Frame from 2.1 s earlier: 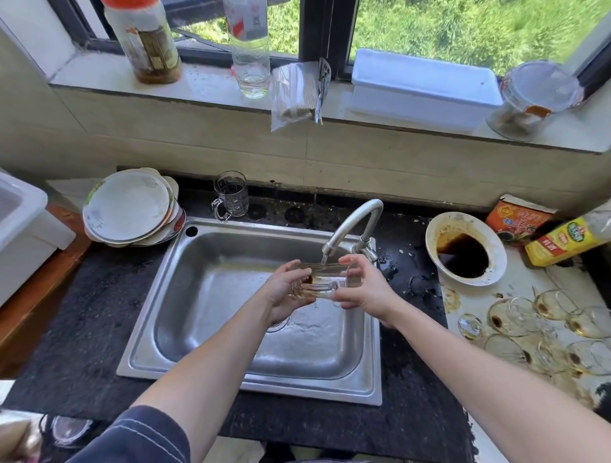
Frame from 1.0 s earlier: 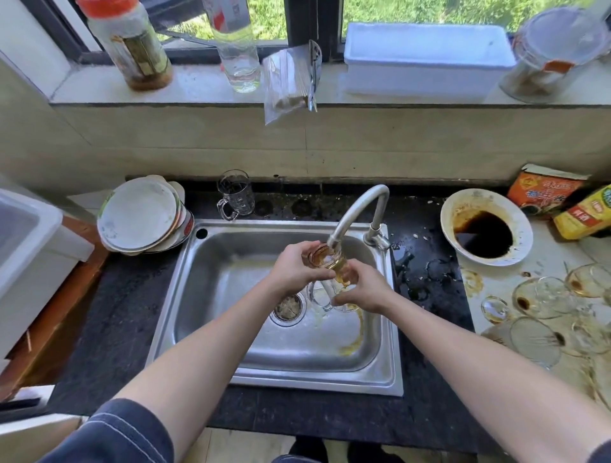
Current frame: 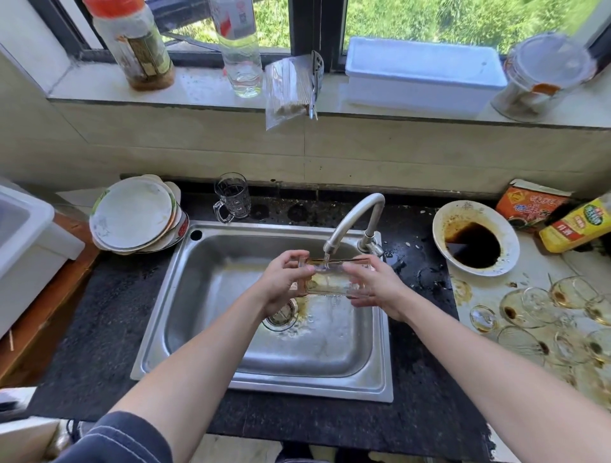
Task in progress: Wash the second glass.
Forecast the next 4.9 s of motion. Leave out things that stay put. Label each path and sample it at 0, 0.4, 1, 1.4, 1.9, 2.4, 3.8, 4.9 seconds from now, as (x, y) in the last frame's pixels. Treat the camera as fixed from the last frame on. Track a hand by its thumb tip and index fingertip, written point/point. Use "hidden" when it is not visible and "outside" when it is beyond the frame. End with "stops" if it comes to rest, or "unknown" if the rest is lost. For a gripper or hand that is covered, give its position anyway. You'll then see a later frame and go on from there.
clear smooth glass mug: (330, 278) (318, 282) (312, 289) (336, 279) (321, 275) (313, 267) (316, 283) (303, 278)
left hand: (313, 270)/(310, 257) (300, 270)/(296, 267) (301, 275)/(302, 275) (321, 272)/(329, 278) (301, 269)/(301, 287) (296, 263)/(305, 282) (298, 270)/(293, 279) (286, 263)/(303, 275)
right hand: (341, 268)/(347, 264) (325, 264)/(339, 254) (314, 282)/(326, 263) (333, 290)/(338, 249) (311, 293)/(322, 252) (323, 281)/(326, 254) (344, 307)/(339, 309) (323, 293)/(313, 285)

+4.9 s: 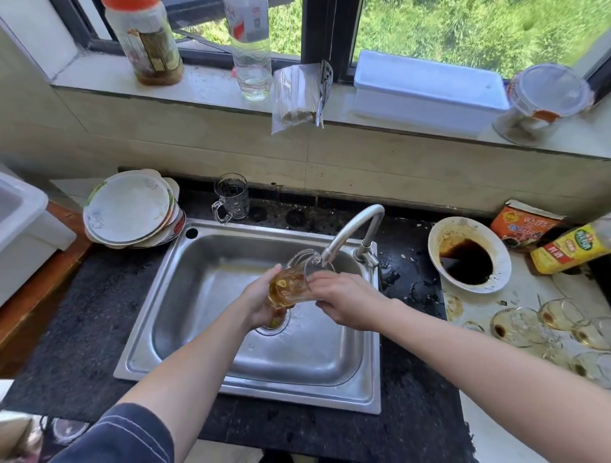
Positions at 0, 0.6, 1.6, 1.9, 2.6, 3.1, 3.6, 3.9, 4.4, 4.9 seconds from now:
clear smooth glass mug: (298, 284) (300, 282) (294, 292) (300, 292) (299, 297) (306, 295) (318, 289) (306, 285) (311, 285) (302, 288)
left hand: (282, 267)/(298, 281) (285, 264)/(295, 273) (282, 276)/(295, 286) (286, 277)/(291, 292) (283, 280)/(276, 298) (282, 308)/(289, 297) (302, 286)/(306, 290) (289, 266)/(302, 280) (299, 273)/(310, 286) (292, 277)/(306, 289)
right hand: (317, 300)/(308, 292) (315, 302)/(319, 298) (310, 307)/(305, 302) (320, 286)/(316, 298) (321, 290)/(324, 302) (314, 304)/(321, 305) (328, 286)/(331, 286) (321, 292)/(310, 290) (334, 290)/(341, 290) (317, 311)/(306, 303)

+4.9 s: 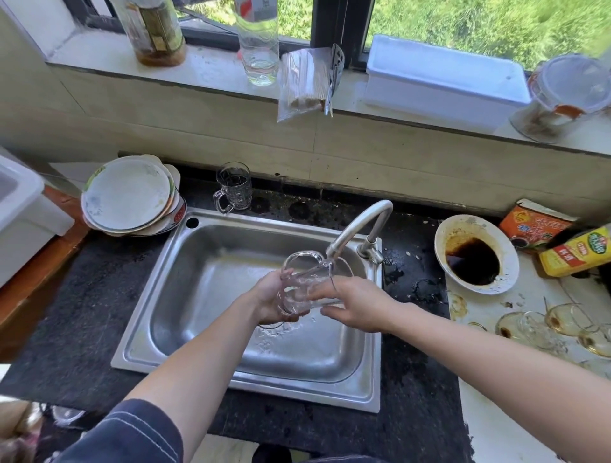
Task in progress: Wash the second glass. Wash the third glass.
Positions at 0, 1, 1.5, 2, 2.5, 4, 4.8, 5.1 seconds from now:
clear smooth glass mug: (305, 284) (299, 286) (292, 290) (265, 308) (273, 270) (277, 191) stops
clear ribbed glass mug: (505, 369) (505, 369) (505, 369) (505, 369) (505, 369) (505, 369) (493, 378) (448, 362)
left hand: (295, 272)/(309, 285) (282, 265)/(293, 290) (285, 302)/(287, 296) (263, 270)/(266, 268) (256, 261)/(246, 277) (312, 284)/(314, 284) (391, 360)/(398, 369) (357, 350)/(364, 356)
right hand: (319, 307)/(308, 299) (324, 258)/(328, 269) (306, 254)/(308, 267) (276, 275)/(281, 286) (263, 283)/(292, 234) (422, 319)/(423, 308) (497, 362)/(480, 356) (456, 329)/(445, 329)

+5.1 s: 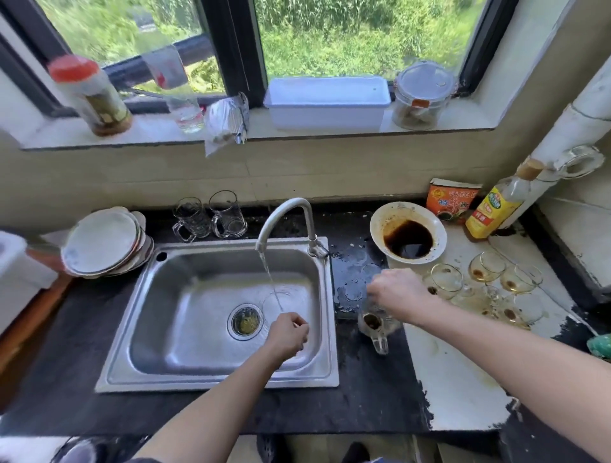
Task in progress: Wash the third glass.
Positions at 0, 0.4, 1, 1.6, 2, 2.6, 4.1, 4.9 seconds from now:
clear ribbed glass mug: (378, 322) (279, 276) (263, 279) (260, 276) (261, 264) (256, 265) (266, 275) (260, 277)
left hand: (302, 328)/(307, 332) (255, 291)/(254, 302) (247, 276)/(247, 282) (239, 273)/(241, 279) (242, 262)/(251, 269) (247, 246)/(259, 258) (260, 255)/(257, 258) (250, 280)/(240, 280)
right hand: (377, 291)/(372, 295) (296, 263)/(299, 268) (279, 269)/(278, 276) (267, 254)/(261, 266) (253, 269)/(260, 253) (248, 276)/(259, 256) (283, 255)/(276, 266) (272, 253)/(269, 252)

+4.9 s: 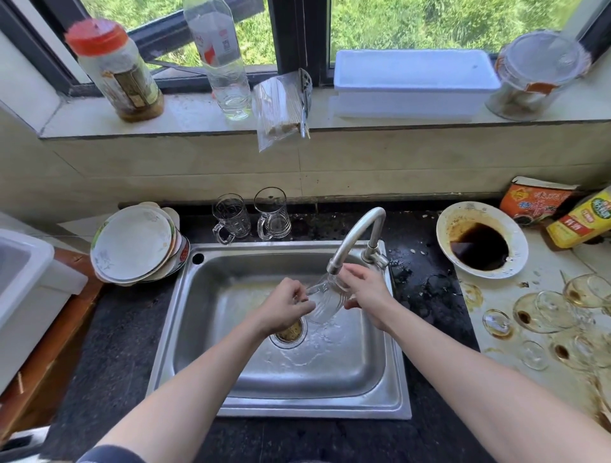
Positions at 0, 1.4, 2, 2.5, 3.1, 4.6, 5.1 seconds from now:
clear ribbed glass mug: (326, 298) (319, 285) (334, 285) (330, 284) (325, 285) (319, 291) (316, 290)
left hand: (314, 301)/(303, 302) (294, 299)/(305, 301) (314, 278)/(315, 291) (316, 276)/(308, 287) (315, 273)/(310, 283) (303, 279)/(317, 289) (302, 279)/(319, 285)
right hand: (339, 270)/(334, 267) (321, 303)/(319, 270) (349, 271)/(349, 285) (344, 301)/(342, 300) (330, 306)/(329, 302) (326, 304)/(326, 305) (322, 301)/(320, 302)

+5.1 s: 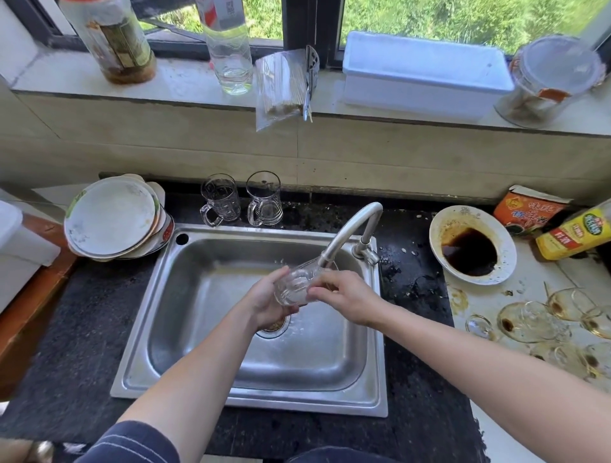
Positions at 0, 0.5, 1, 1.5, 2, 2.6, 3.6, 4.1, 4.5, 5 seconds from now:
clear ribbed glass mug: (304, 283) (304, 279) (302, 277) (300, 282) (297, 282) (298, 276) (293, 289) (311, 305) (319, 294) (322, 283)
left hand: (291, 269)/(307, 278) (289, 265)/(299, 279) (285, 259)/(299, 275) (285, 267)/(303, 277) (286, 267)/(299, 273) (287, 261)/(303, 272) (277, 278)/(284, 281) (287, 290)/(291, 293) (296, 291)/(298, 291) (299, 287)/(297, 284)
right hand: (309, 294)/(307, 294) (304, 305)/(299, 296) (308, 292)/(305, 289) (304, 284)/(306, 298) (308, 281)/(303, 287) (305, 284)/(304, 290) (313, 283)/(314, 288) (307, 316)/(313, 275) (329, 314)/(318, 266) (333, 303)/(317, 263)

